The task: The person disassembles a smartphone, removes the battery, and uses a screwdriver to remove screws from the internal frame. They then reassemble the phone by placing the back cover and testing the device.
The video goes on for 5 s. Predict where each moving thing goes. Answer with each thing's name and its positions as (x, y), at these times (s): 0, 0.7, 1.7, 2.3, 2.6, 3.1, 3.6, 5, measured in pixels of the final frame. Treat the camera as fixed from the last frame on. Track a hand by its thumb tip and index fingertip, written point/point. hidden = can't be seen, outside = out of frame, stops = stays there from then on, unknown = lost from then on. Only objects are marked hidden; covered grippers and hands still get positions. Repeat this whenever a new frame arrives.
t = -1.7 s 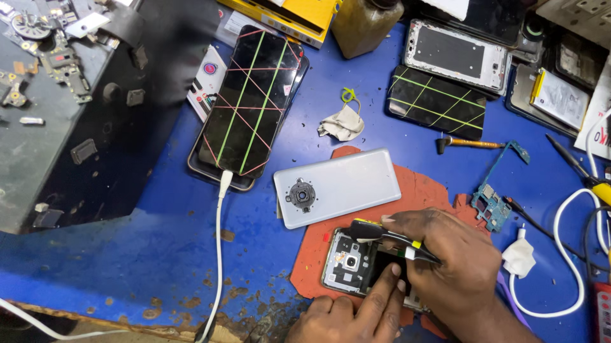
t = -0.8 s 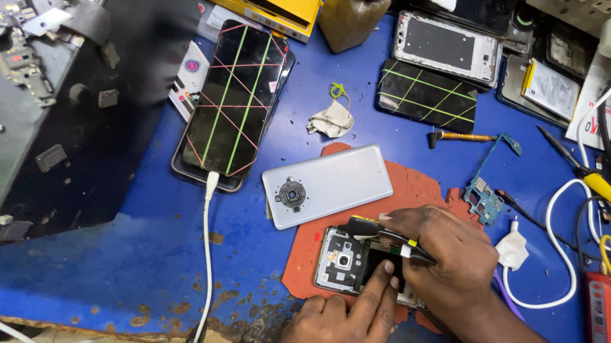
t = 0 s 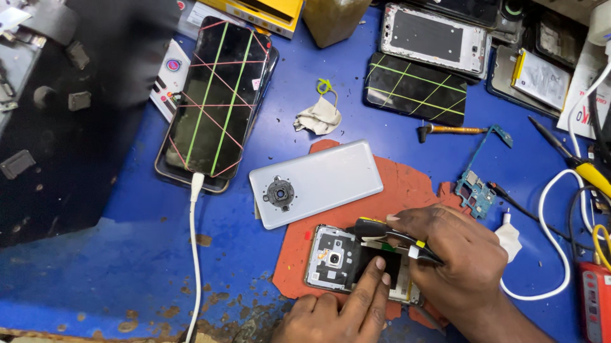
black and yellow glue tube: (395, 237) (421, 245) (455, 257) (457, 258) (464, 258) (478, 263) (484, 273) (429, 246)
left hand: (343, 291)/(372, 275) (366, 302)/(367, 274) (367, 317)/(372, 275) (367, 318)/(372, 275) (366, 317)/(368, 276) (362, 315)/(371, 273) (364, 317)/(370, 277) (263, 312)/(268, 291)
right hand: (405, 238)/(400, 220) (432, 242)/(428, 229) (462, 252)/(461, 241) (468, 256)/(465, 242) (477, 257)/(472, 244) (497, 263)/(489, 250) (504, 279)/(498, 263) (426, 243)/(437, 225)

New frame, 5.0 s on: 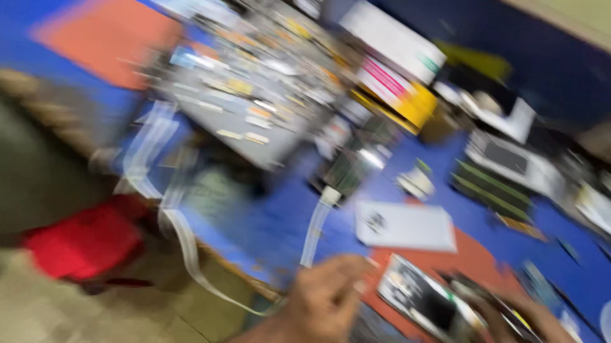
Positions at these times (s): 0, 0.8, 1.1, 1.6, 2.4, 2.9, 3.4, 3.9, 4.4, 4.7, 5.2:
black and yellow glue tube: (489, 303) (437, 289) (435, 294) (433, 295) (431, 299) (429, 304) (427, 308) (422, 319) (421, 325) (420, 328) (425, 338)
left hand: (355, 286)/(364, 271) (370, 292)/(374, 266) (370, 292)/(374, 266) (376, 299)/(379, 263) (376, 299)/(379, 264) (377, 299)/(379, 262) (377, 298)/(379, 261) (376, 297)/(380, 261) (377, 297)/(380, 260) (371, 293)/(379, 261) (360, 289)/(376, 264)
right hand: (486, 300)/(498, 286) (441, 308)/(440, 276) (445, 318)/(439, 280) (444, 320)/(441, 282) (439, 327)/(439, 283) (435, 337)/(438, 288) (428, 333)/(434, 290) outside/(430, 299) outside/(426, 304) outside/(426, 307) outside/(433, 317)

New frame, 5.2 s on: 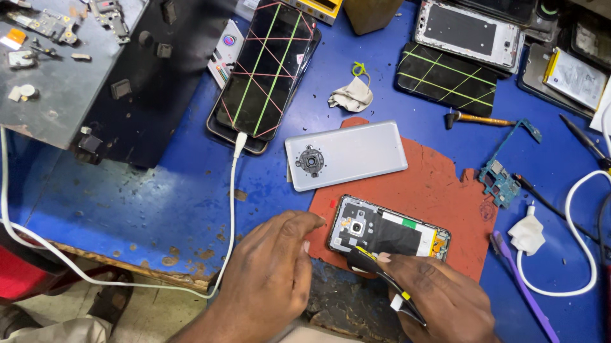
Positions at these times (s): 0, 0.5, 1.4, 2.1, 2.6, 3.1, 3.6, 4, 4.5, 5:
black and yellow glue tube: (385, 276) (402, 283) (438, 300) (471, 312) (484, 317) (539, 303) (508, 313) (500, 304) (502, 288) (508, 266)
left hand: (301, 251)/(312, 219) (317, 281)/(349, 238) (317, 277)/(350, 235) (310, 277)/(345, 233) stops
right hand: (404, 295)/(389, 256) (418, 305)/(405, 262) (455, 320)/(443, 276) (491, 337)/(481, 289) (508, 336)/(495, 295) (529, 302)/(543, 287) (515, 312)/(519, 295) (510, 304)/(512, 284) (515, 281)/(517, 270) (521, 256)/(522, 248)

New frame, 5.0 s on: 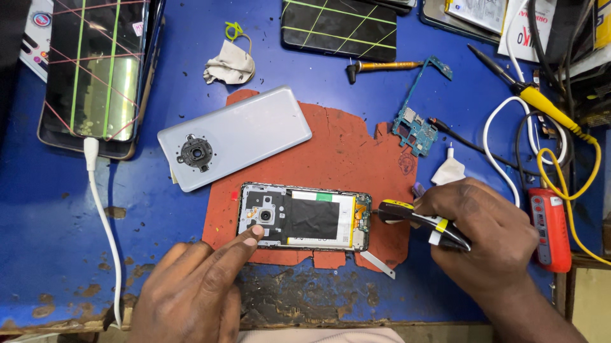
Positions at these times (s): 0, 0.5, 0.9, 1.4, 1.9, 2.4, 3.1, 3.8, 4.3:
black and yellow glue tube: (423, 221) (424, 207) (425, 207) (426, 233) (425, 252) (428, 224) (476, 170) (491, 193) (497, 202)
left hand: (224, 279)/(243, 231) (224, 274)/(243, 232) (223, 274)/(243, 231) (224, 278)/(245, 228) (224, 281)/(245, 230) (226, 277)/(245, 230) (223, 279)/(241, 237) (293, 159)/(304, 124) outside
right hand: (437, 207)/(432, 200) (441, 192)/(432, 186) (443, 196)/(433, 186) (439, 226)/(434, 212) (435, 246)/(431, 231) (441, 211)/(434, 204) (467, 165)/(490, 149) (495, 174)/(500, 157) (528, 185)/(553, 167)

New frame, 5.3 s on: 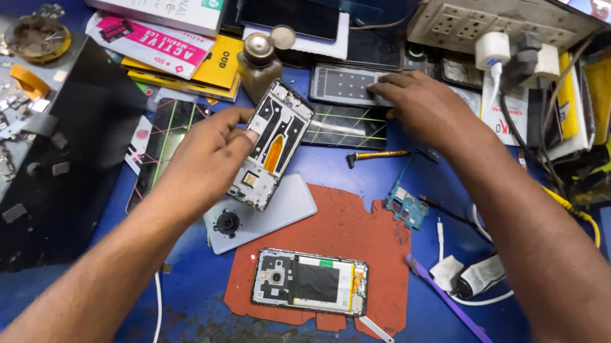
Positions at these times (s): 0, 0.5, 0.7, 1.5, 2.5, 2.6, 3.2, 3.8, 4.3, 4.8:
bare silver and black phone frame: (271, 145) (258, 135) (266, 137) stops
green phone back cover: (355, 86) (391, 86) (450, 104) (454, 140) stops
small black speaker module: hidden (352, 97) (352, 97) (358, 101) (404, 194) (411, 210) (375, 233) (365, 239) (380, 233) (380, 241)
left hand: (253, 135)/(263, 120) (244, 119)/(252, 100) (253, 125)/(262, 106) (354, 101)/(348, 87) (402, 178)/(413, 170) (397, 205)/(399, 201) (360, 231)/(370, 221) (333, 213)/(342, 205) (358, 232)/(358, 222) (358, 255)/(363, 244)
right hand: (392, 114)/(372, 83) (419, 114)/(415, 91) (481, 123)/(486, 101) (463, 156)/(471, 130) (440, 200)/(446, 168) (420, 214)/(417, 198) (393, 238)/(386, 229) (375, 256)/(376, 243) (396, 240)/(390, 236) (392, 247)/(386, 246)

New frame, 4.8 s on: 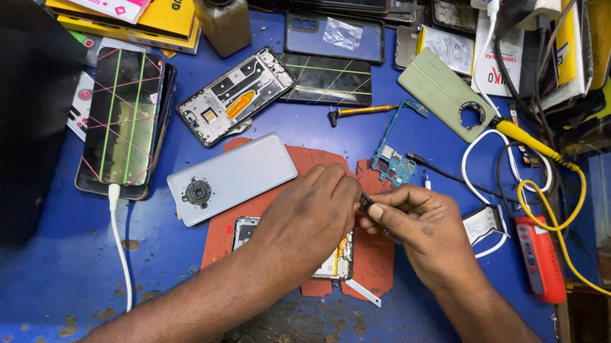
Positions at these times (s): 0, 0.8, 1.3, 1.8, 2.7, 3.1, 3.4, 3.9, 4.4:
small black speaker module: (366, 202) (382, 195) (376, 199) (387, 222) (346, 253) stops
left hand: (342, 218)/(348, 206) (308, 193)/(315, 185) (347, 201)/(353, 173) (349, 258)/(369, 223) (317, 310)/(329, 282) (318, 306)/(328, 283) (315, 306)/(327, 283) (319, 307)/(332, 280) (327, 304)/(334, 280)
right hand: (378, 209)/(372, 208) (392, 211)/(398, 200) (404, 209)/(391, 198) (398, 228)/(388, 207) (358, 250)/(353, 230) (362, 245)/(355, 232) (360, 244)/(352, 234) (351, 242)/(350, 230) (349, 242)/(351, 227)

